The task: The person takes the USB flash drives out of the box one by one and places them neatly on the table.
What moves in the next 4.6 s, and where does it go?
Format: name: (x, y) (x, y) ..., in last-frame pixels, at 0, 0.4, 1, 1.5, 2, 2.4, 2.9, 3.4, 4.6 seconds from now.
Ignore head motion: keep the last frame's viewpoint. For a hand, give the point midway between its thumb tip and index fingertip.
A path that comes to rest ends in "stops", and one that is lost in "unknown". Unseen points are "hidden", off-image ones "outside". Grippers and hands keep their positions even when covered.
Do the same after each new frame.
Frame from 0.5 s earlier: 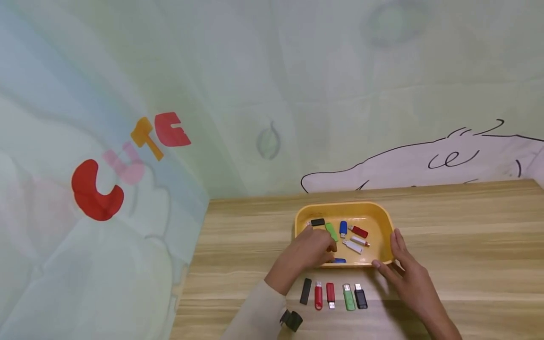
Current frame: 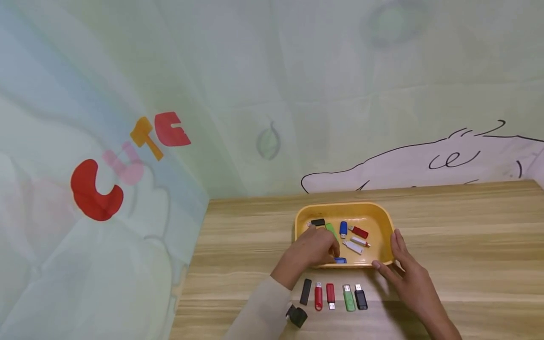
long blue USB flash drive: (339, 261) (339, 258) (337, 254) (337, 253) (337, 253) (338, 254) (339, 253) (338, 251) (339, 245)
left hand: (327, 257) (328, 257) (327, 253) (329, 249) (327, 253) (328, 254) (329, 251) (329, 250) (331, 246)

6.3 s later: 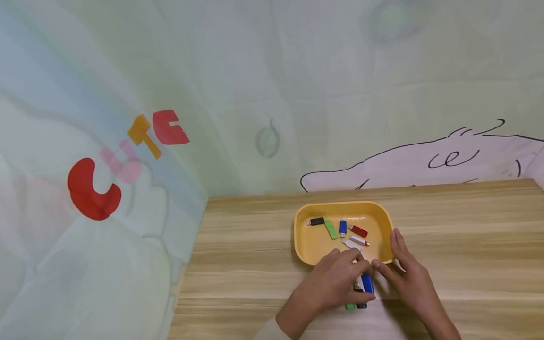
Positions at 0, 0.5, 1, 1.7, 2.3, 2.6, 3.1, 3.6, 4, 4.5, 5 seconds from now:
long blue USB flash drive: (367, 282) (371, 290) (372, 293) (375, 298) stops
left hand: (360, 283) (364, 292) (364, 294) (367, 297) (368, 298) (368, 298) (368, 298) (368, 298) (368, 298) (370, 292) (359, 262)

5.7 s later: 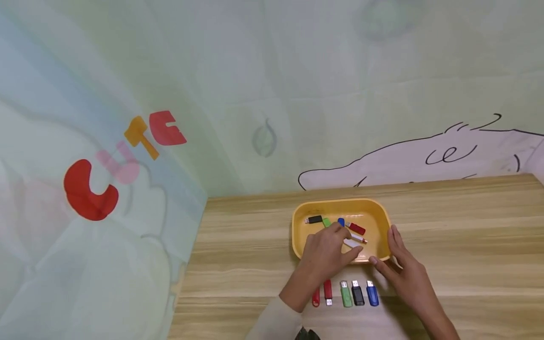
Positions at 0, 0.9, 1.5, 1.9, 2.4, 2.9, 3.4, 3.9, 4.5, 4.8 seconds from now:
white USB flash drive: (351, 244) (351, 244) (351, 244) (351, 244) (355, 244) (351, 244) (347, 242) (337, 242) (332, 244) (329, 245)
left hand: (344, 243) (342, 242) (342, 244) (344, 243) (344, 241) (339, 240) (336, 239) (329, 240) (327, 243) (325, 245)

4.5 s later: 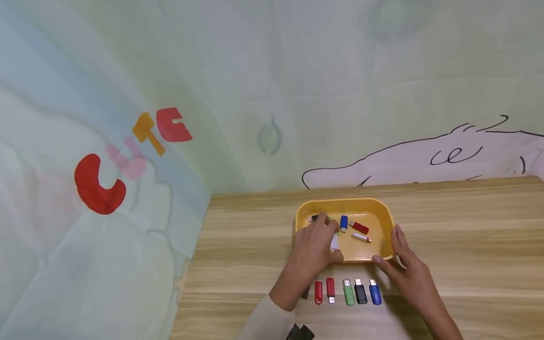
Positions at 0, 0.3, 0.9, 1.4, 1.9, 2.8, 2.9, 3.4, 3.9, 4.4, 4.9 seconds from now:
white USB flash drive: (335, 243) (332, 243) (324, 250) (316, 256) (304, 266) (298, 283) (298, 285) (299, 297) (299, 308) (300, 316) (302, 317)
left hand: (330, 241) (328, 243) (319, 251) (310, 257) (299, 265) (292, 282) (291, 284) (292, 296) (295, 308) (295, 315) (299, 318)

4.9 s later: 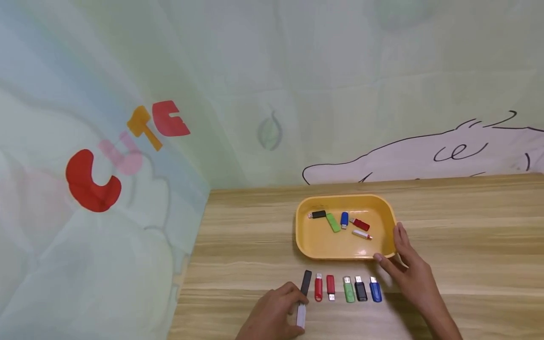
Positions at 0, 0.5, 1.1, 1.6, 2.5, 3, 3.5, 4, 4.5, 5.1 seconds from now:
left hand: (298, 315) (296, 316) (296, 315) (294, 307) (294, 286) (292, 273) (297, 259) (303, 249) (311, 239) (319, 227)

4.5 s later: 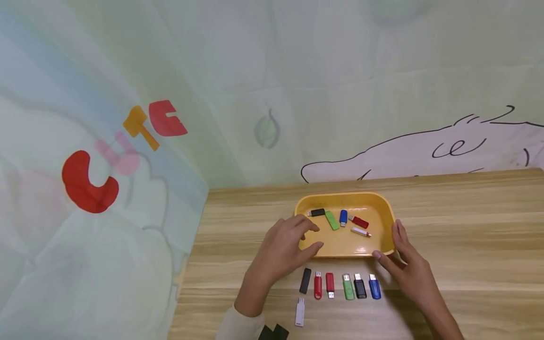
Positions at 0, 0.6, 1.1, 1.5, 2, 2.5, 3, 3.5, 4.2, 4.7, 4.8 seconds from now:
left hand: (310, 238) (317, 225) (323, 218) (330, 215) (334, 216) (335, 219) (335, 220) (335, 220) (337, 218) (327, 219) (326, 221)

